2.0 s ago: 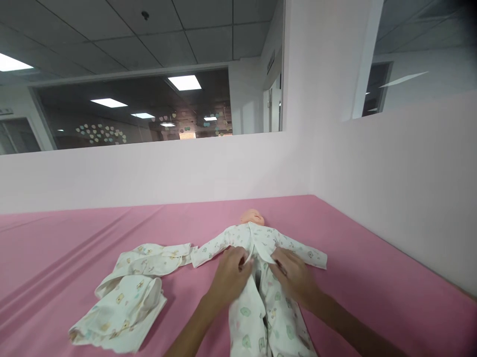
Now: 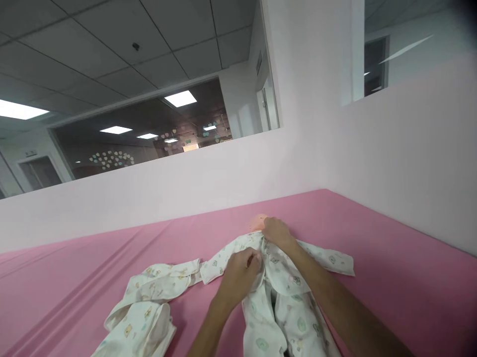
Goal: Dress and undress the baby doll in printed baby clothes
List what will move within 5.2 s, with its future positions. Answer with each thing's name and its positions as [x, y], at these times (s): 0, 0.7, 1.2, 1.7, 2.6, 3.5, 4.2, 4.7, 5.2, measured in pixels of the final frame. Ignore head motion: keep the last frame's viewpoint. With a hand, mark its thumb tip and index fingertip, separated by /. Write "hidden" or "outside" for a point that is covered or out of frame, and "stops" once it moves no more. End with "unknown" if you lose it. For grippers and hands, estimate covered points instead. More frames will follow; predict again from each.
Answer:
green-print baby shirt: [270, 264] [271, 258] [268, 259] [266, 265] [266, 263] [263, 261] [282, 269] [303, 255] [301, 248]
left hand: [256, 258]/[257, 272] [261, 230]/[263, 228] [252, 233]/[252, 237] [254, 246]/[256, 243] [250, 238]/[252, 240] [252, 259]/[258, 257] [241, 250]/[242, 259] [204, 264]/[206, 267] [234, 245]/[234, 244]
right hand: [264, 229]/[266, 228] [264, 224]/[265, 229] [263, 226]/[265, 229] [258, 241]/[262, 243] [265, 236]/[269, 234] [269, 256]/[270, 258] [275, 252]/[282, 256] unknown

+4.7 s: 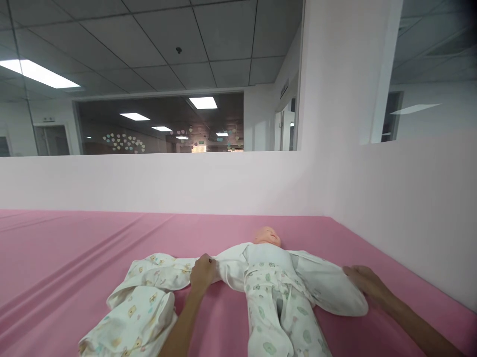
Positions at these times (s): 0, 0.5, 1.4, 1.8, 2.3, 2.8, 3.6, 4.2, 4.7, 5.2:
green-print baby shirt: [309, 274] [309, 266] [303, 266] [302, 268] hidden hidden [320, 275] [325, 280] [334, 290] [328, 292]
left hand: [211, 262]/[212, 265] [243, 250]/[242, 249] [216, 264]/[216, 271] [215, 265]/[215, 272] unknown

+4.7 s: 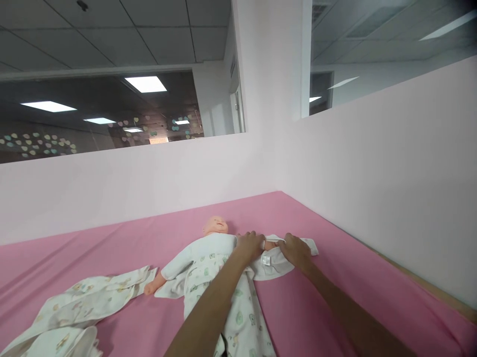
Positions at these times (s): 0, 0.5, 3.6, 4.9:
green-print baby shirt: [274, 262] [269, 266] hidden [301, 254]
left hand: [263, 248]/[264, 241] [262, 246]/[255, 237] unknown

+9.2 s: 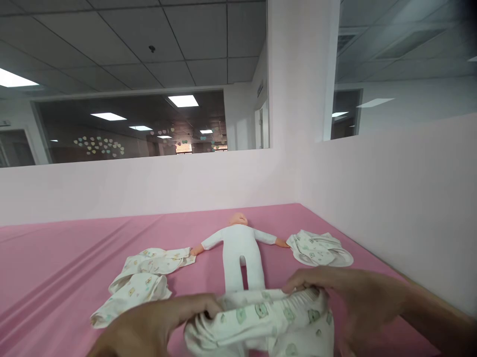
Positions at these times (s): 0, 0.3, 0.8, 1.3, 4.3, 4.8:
green-print baby pants: [261, 322] [259, 311] [265, 276] [262, 287] hidden [321, 286]
left hand: outside/[217, 338] [202, 321]/[195, 306] [210, 226]/[197, 234] [265, 201]/[256, 212] [146, 280]/[147, 277] [128, 267]/[128, 270]
right hand: outside/[287, 298] [307, 291]/[312, 280] [289, 204]/[297, 208] [258, 194]/[256, 201] unknown

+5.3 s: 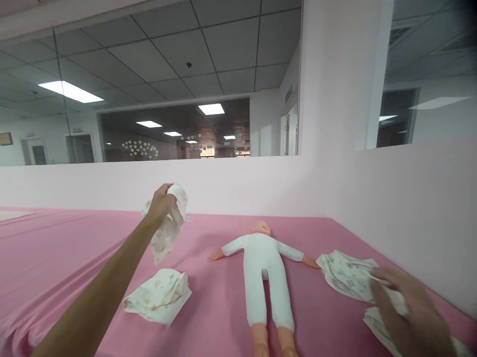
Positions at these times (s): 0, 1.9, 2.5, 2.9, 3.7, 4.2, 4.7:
yellow-print baby shirt: [168, 220] [278, 253] [267, 295] [244, 350] [250, 332] [215, 304] [232, 278]
left hand: [176, 198]/[179, 188] [269, 231]/[246, 198] [240, 253]/[240, 267] [237, 280]/[245, 288] [192, 285]/[194, 288] unknown

